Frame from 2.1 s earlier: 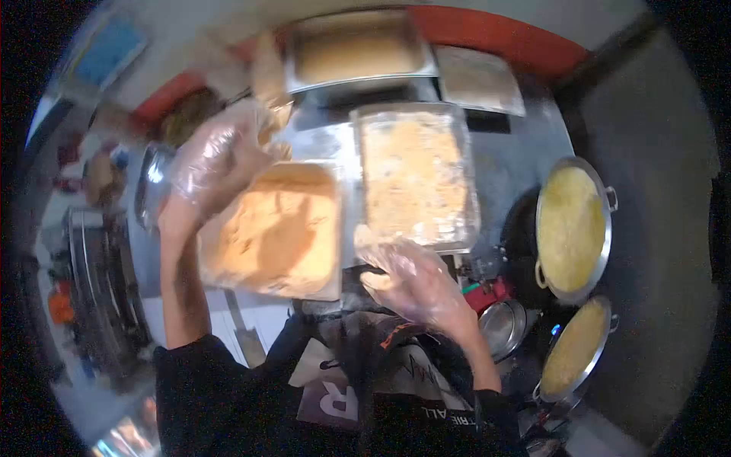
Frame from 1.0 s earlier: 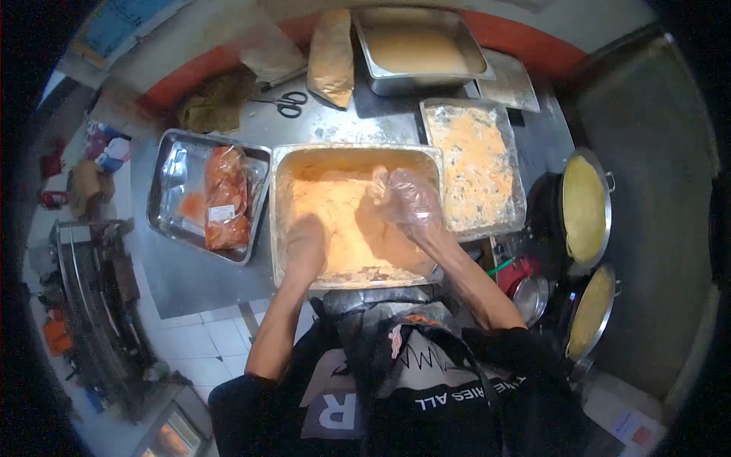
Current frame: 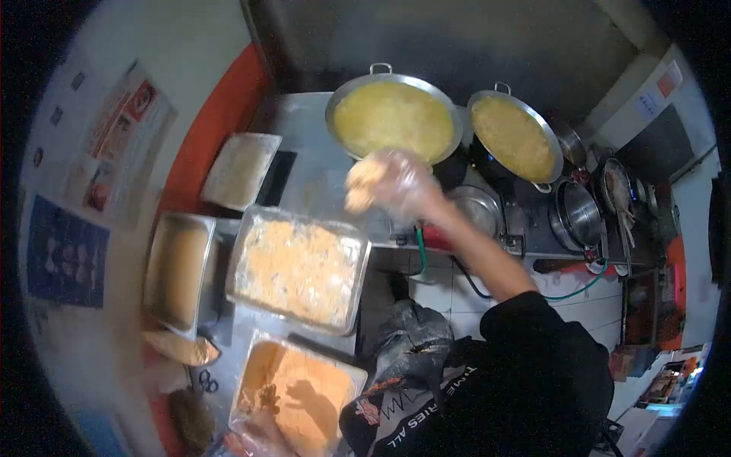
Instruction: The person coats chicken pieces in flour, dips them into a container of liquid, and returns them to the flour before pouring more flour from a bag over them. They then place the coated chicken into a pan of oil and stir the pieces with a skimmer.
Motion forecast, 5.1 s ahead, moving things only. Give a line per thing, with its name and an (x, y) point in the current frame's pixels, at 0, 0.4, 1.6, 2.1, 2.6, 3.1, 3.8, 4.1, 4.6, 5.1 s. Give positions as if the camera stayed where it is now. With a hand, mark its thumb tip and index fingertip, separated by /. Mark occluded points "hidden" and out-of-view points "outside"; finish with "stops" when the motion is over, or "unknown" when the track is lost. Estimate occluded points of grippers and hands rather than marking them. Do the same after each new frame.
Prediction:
long-handled metal mesh skimmer: (475, 213) (475, 213) (475, 213) (475, 213) (475, 216) (510, 172) (554, 145) (545, 158) (517, 153) (532, 150)
flour-coated chicken piece: (363, 185) (416, 94) hidden hidden hidden hidden hidden hidden hidden hidden
flour-coated chicken piece: (263, 400) (298, 238) (442, 101) hidden hidden hidden hidden hidden hidden hidden
left hand: (245, 411)/(246, 402) (303, 226)/(281, 231) (445, 104)/(438, 97) (531, 92)/(518, 92) (510, 249)/(504, 254) (490, 269)/(485, 271) (492, 258)/(486, 261) (489, 253)/(483, 255) (498, 248)/(491, 253) (503, 251)/(499, 254)
right hand: (369, 190)/(370, 166) (414, 81)/(418, 84) (590, 194)/(590, 186) (604, 250)/(601, 255) (524, 265)/(519, 267) (596, 245)/(587, 243) (576, 169)/(580, 172) (572, 170)/(573, 179) (553, 162)/(552, 171) (574, 170)/(571, 178)

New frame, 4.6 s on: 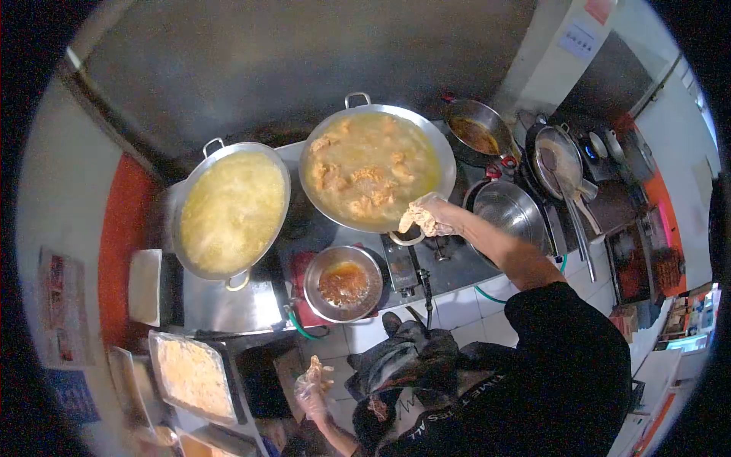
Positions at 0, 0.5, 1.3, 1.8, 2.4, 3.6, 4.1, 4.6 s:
long-handled metal mesh skimmer: (388, 183) (402, 177) (421, 159) (421, 161) (417, 150) (386, 181) (372, 175) (404, 172)
left hand: (318, 366)/(320, 365) (322, 369)/(327, 368) (310, 391)/(313, 386) (309, 387)/(313, 383) (304, 395)/(308, 392) (321, 381)/(325, 381) (325, 384)/(329, 380) (327, 387)/(330, 386)
right hand: (413, 203)/(412, 219) (442, 214)/(439, 228) (457, 206)/(461, 206) (436, 201)/(434, 195) (449, 218)/(448, 211) (412, 213)/(414, 223) (407, 200)/(403, 208) (447, 220)/(444, 229)

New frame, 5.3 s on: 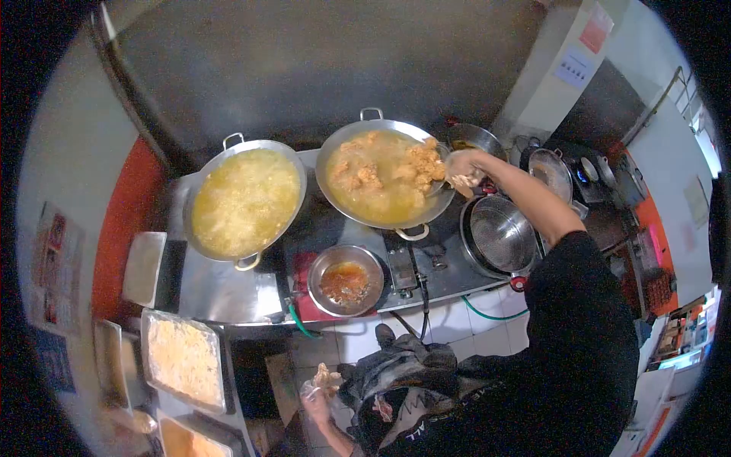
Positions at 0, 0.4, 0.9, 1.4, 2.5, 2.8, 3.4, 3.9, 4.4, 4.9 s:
long-handled metal mesh skimmer: (427, 167) (428, 160) (446, 168) (415, 175) (425, 161) (409, 166) (391, 159) (409, 168) (441, 166) (433, 164)
left hand: (322, 384)/(324, 382) (318, 381)/(323, 377) (309, 375)/(313, 372) (309, 369)/(312, 369) (331, 359)/(334, 360) (342, 354)/(343, 356) (350, 358)/(354, 356) (350, 359)/(352, 355) (346, 358)/(349, 357) (331, 368)/(334, 365)
right hand: (452, 178)/(455, 183) (448, 181)/(447, 178) (496, 209)/(499, 205) (483, 222)/(487, 213) (462, 182)/(462, 190) (454, 185)/(454, 194) (437, 187)/(433, 198) (461, 200)/(456, 212) (486, 196)/(488, 205) (485, 186)/(482, 184)

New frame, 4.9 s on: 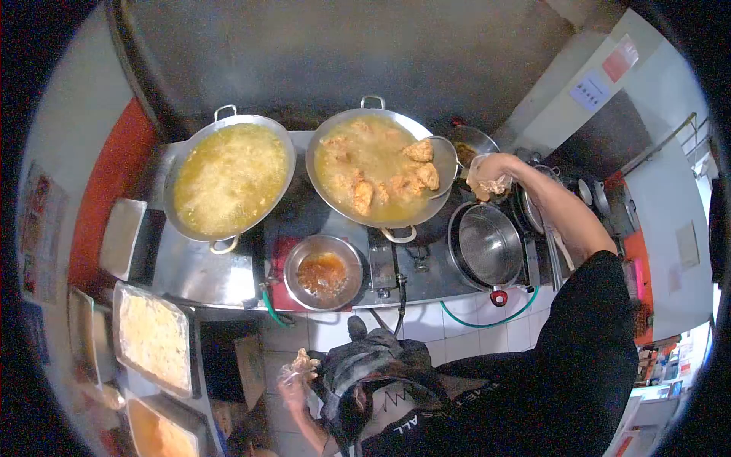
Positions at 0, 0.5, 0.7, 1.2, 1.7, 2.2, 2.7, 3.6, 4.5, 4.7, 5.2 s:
long-handled metal mesh skimmer: (432, 167) (453, 143) (445, 134) (420, 141) (431, 162) (375, 162) (349, 173) (360, 169) (441, 142) (433, 151) (384, 120)
left hand: (300, 367)/(303, 363) (288, 370)/(290, 368) (287, 372)/(285, 370) (293, 369)/(295, 370) (287, 369)/(289, 367) (285, 367)/(287, 364) (289, 371)/(292, 371) (280, 377)/(283, 374) stops
right hand: (483, 199)/(480, 196) (489, 173)/(488, 170) (488, 184)/(488, 188) (463, 192)/(464, 179) (480, 220)/(482, 212) (446, 226)/(448, 223) (437, 236)/(441, 231) (448, 225)/(447, 216) (472, 202)/(475, 191) (477, 210)/(477, 199) (434, 167)/(436, 158)

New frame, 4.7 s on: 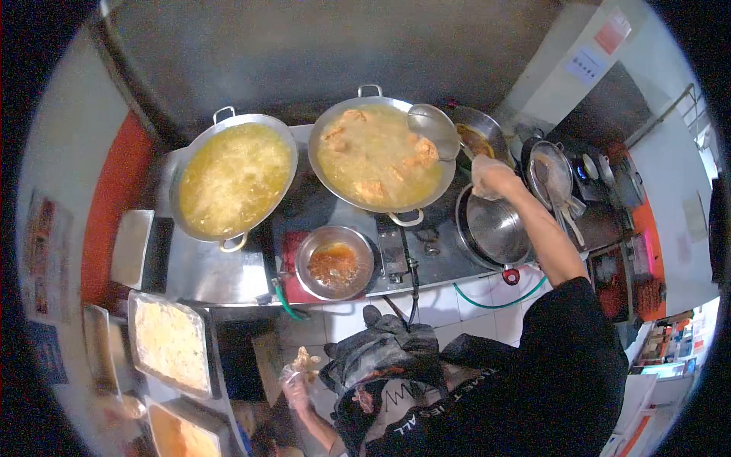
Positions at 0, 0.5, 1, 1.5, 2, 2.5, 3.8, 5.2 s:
long-handled metal mesh skimmer: (433, 133) (382, 105) (365, 104) (341, 128) (345, 129) (391, 118) (447, 116) (349, 182)
left hand: (301, 365)/(303, 365) (300, 367)/(302, 361) (299, 369)/(304, 369) (300, 379)/(298, 370) (301, 365)/(308, 371) (300, 371)/(308, 373) (301, 360)/(308, 359) (288, 383)/(291, 379)
right hand: (482, 188)/(481, 177) (436, 148)/(437, 139) (414, 153)/(405, 133) (413, 179)/(410, 163) (412, 181)/(408, 169) (437, 169)/(439, 161) (486, 186)/(490, 181) (432, 233)/(436, 244)

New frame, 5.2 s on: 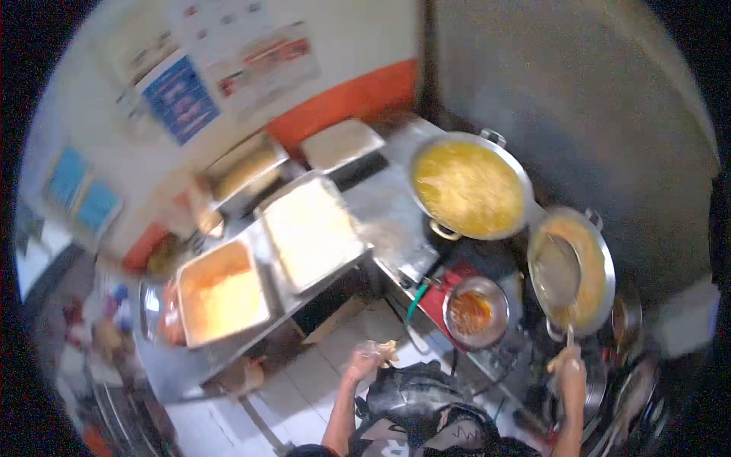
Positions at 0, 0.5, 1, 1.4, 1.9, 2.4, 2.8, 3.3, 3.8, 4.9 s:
long-handled metal mesh skimmer: (556, 270) (571, 265) (573, 267) (572, 282) (596, 303) (579, 304) (569, 311) (574, 310) (570, 308) (476, 307)
left hand: (387, 350)/(390, 350) (367, 355)/(373, 351) (351, 357)/(355, 359) (340, 362)/(341, 360) (302, 365)/(307, 366) (319, 373)/(321, 372) (304, 374)/(308, 376) (308, 374)/(312, 376) (305, 376)/(310, 376) (231, 328)/(244, 334)
right hand: (571, 349)/(563, 359) (576, 344)/(579, 342) (586, 347)/(588, 340) (567, 354)/(562, 364) (582, 330)/(577, 331) (560, 340)/(555, 333) (556, 342)/(552, 336) (554, 346)/(551, 342) (551, 344)/(547, 343) (461, 355)/(461, 340)

